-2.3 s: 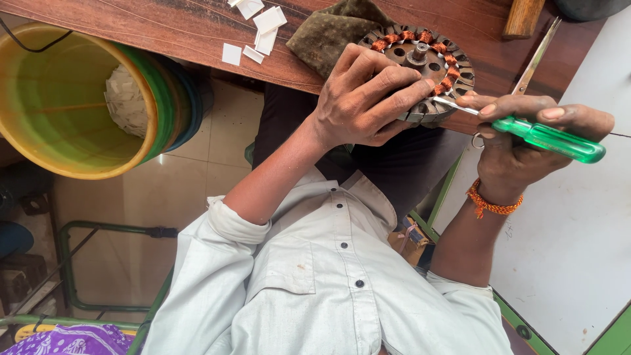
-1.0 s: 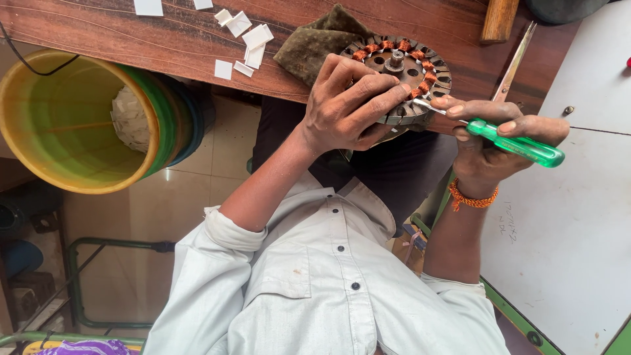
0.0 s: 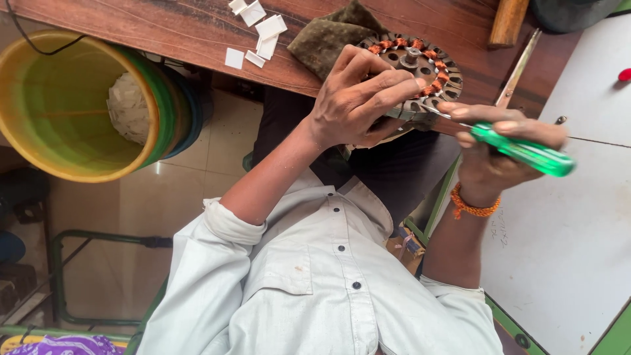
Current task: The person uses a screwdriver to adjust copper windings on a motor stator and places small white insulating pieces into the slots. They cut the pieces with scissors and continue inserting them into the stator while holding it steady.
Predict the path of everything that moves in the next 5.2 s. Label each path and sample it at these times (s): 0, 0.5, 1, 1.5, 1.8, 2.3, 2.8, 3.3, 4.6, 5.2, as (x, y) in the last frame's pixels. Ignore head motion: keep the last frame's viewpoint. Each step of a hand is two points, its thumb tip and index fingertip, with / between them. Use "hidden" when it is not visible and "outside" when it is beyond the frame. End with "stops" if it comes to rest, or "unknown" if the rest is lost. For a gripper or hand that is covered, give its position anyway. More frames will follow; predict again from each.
motor stator with copper windings: (410, 79) (411, 79) (411, 78) (412, 79) (411, 76) (415, 74) (420, 74) (442, 25) (444, 35) (453, 32)
green-handled screwdriver: (498, 140) (483, 143) (478, 144) (467, 147) (466, 130) (520, 163) (539, 163) (563, 104) (554, 44) (548, 63)
left hand: (409, 113)/(419, 85) (414, 116)/(420, 91) (416, 116)/(422, 89) (420, 118)/(425, 83) (422, 113)/(424, 83) (403, 115)/(429, 84) (405, 88)/(431, 55) (424, 38)/outside (434, 46)/(467, 11) (439, 42)/(472, 6)
right hand: (468, 132)/(511, 120) (452, 132)/(488, 121) (441, 125)/(473, 120) (431, 125)/(459, 115) (429, 110)/(457, 93) (498, 167)/(513, 142) (511, 165)/(562, 145) (556, 112)/(601, 85) (535, 25)/(564, 17) (531, 39)/(560, 36)

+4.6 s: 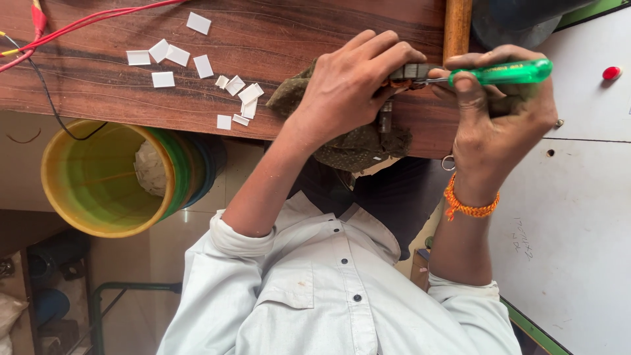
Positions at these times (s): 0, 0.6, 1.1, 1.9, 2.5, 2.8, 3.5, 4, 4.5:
motor stator with copper windings: (399, 76) (408, 71) (413, 77) (413, 81) (417, 81) (417, 79) (388, 66) (362, 38) (374, 49)
green-handled screwdriver: (481, 76) (482, 92) (517, 108) (502, 85) (498, 83) (495, 108) (463, 131) (392, 90) (400, 52)
dark olive cloth: (350, 133) (350, 133) (350, 133) (350, 133) (350, 133) (350, 133) (350, 133) (344, 130) (366, 95)
left hand: (395, 84)/(412, 55) (399, 81)/(417, 50) (405, 81)/(423, 58) (401, 76)/(419, 62) (406, 76)/(422, 62) (400, 78)/(429, 54) (387, 73)/(398, 45) (361, 43)/(363, 7) (363, 54)/(374, 23)
right hand: (460, 64)/(486, 53) (461, 75)/(487, 68) (503, 94)/(531, 79) (485, 79)/(513, 63) (485, 81)/(506, 65) (481, 112)/(499, 89) (443, 127)/(446, 119) (360, 113)/(392, 86) (378, 33)/(404, 28)

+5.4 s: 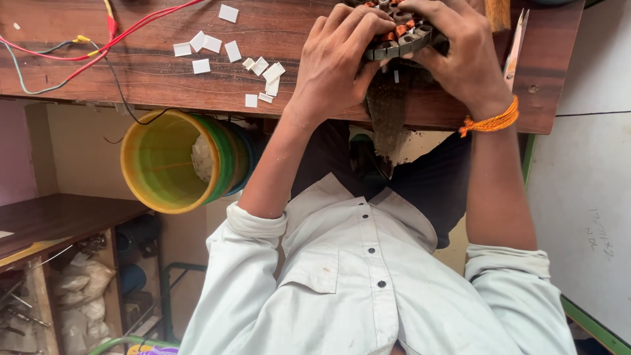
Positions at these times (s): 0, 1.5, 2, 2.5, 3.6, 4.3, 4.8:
motor stator with copper windings: (392, 32) (388, 19) stops
steel scissors: (512, 67) (512, 67) (512, 67) (498, 77) (505, 78) (546, 120) (465, 165)
flat white insulating piece: (201, 66) (201, 66) (201, 66) (214, 70) (201, 90) (303, 112) hidden
left hand: (377, 57)/(387, 26) (258, 110)/(256, 96) (261, 109)/(249, 95) (226, 72)/(211, 55) (210, 85)/(204, 81) (305, 111)/(305, 92) (254, 60)/(253, 52)
right hand: (399, 51)/(408, 7) (522, 120)/(524, 117) unknown

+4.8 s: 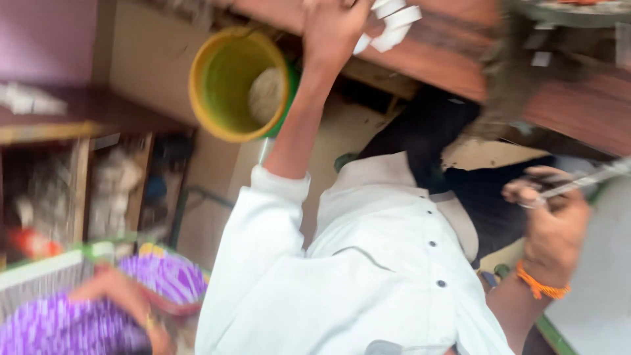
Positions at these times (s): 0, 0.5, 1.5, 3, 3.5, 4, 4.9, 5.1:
steel scissors: (577, 184) hidden hidden outside stops
bunch of white insulating pieces: hidden hidden hidden outside (318, 31) (332, 57) (336, 100) (332, 106)
left hand: outside (255, 80)/(250, 76) (250, 101)/(242, 98) (287, 40)/(335, 17) (286, 36)/(314, 5) (297, 41)/(318, 13) (331, 62)/(346, 72) (328, 70)/(346, 77)
right hand: (520, 184)/(529, 175) (567, 228)/(591, 192) unknown

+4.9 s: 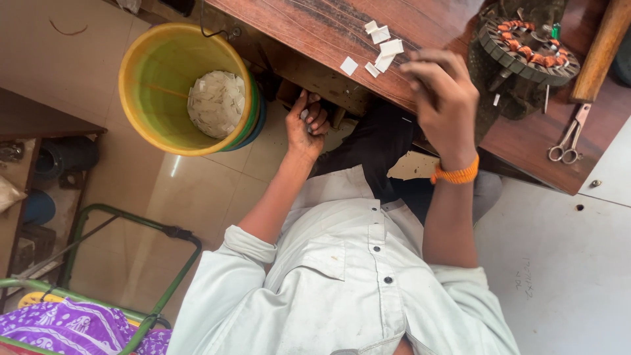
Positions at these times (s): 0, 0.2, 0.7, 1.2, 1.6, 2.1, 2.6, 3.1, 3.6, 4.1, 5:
steel scissors: (575, 130) (575, 130) (575, 130) (575, 130) (575, 130) (575, 130) (575, 130) (568, 109) (547, 165) (446, 190) (439, 177)
small folded white insulating piece: (381, 35) (377, 24) (393, 56) (408, 89) (421, 115) (448, 180) (487, 204) (463, 209) (443, 168) (472, 161) (464, 149)
left hand: (302, 77)/(317, 89) (299, 84)/(316, 94) (194, 34)/(208, 27) (214, 83)/(169, 56) (332, 144)/(334, 130) (435, 180)/(443, 165) (464, 203)/(478, 193) (440, 202)/(453, 202) (428, 159)/(432, 156) (455, 154)/(456, 151) (448, 141)/(445, 140)
right hand: (418, 79)/(408, 70) (405, 48)/(380, 33) (438, 26)/(429, 10) (418, 73)/(427, 57) (417, 121)/(425, 117) (434, 174)/(437, 176) (485, 190)/(470, 194) (527, 139)/(551, 137) (516, 202)/(547, 177) (411, 242)/(399, 206) (407, 234)/(399, 204)

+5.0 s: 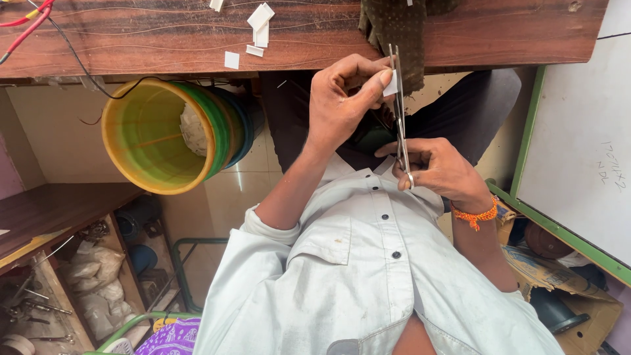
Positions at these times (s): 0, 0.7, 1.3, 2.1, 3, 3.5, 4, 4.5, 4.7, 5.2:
steel scissors: (400, 116) (476, 73) (457, 104) (387, 117) (383, 121) (383, 117) (460, 85) (460, 82) (407, 125) (397, 123)
small folded white insulating piece: (389, 83) (382, 119) (398, 125) (372, 85) (369, 83) (368, 81) (379, 73) (391, 81) (391, 85) (386, 90)
left hand: (384, 76)/(386, 74) (382, 124)/(381, 100) (400, 120)/(400, 113) (368, 78)/(372, 67) (363, 75)/(366, 70) (363, 72)/(366, 68) (367, 68)/(369, 61) (383, 88)/(386, 67) (384, 86)/(387, 75) (379, 86)/(386, 81)
right hand: (396, 188)/(384, 156) (402, 129)/(408, 98) (402, 127)/(410, 102) (383, 184)/(366, 139) (384, 190)/(366, 147) (384, 183)/(373, 148) (411, 159)/(400, 132) (397, 140)/(403, 104) (390, 187)/(384, 142) (392, 186)/(386, 157)

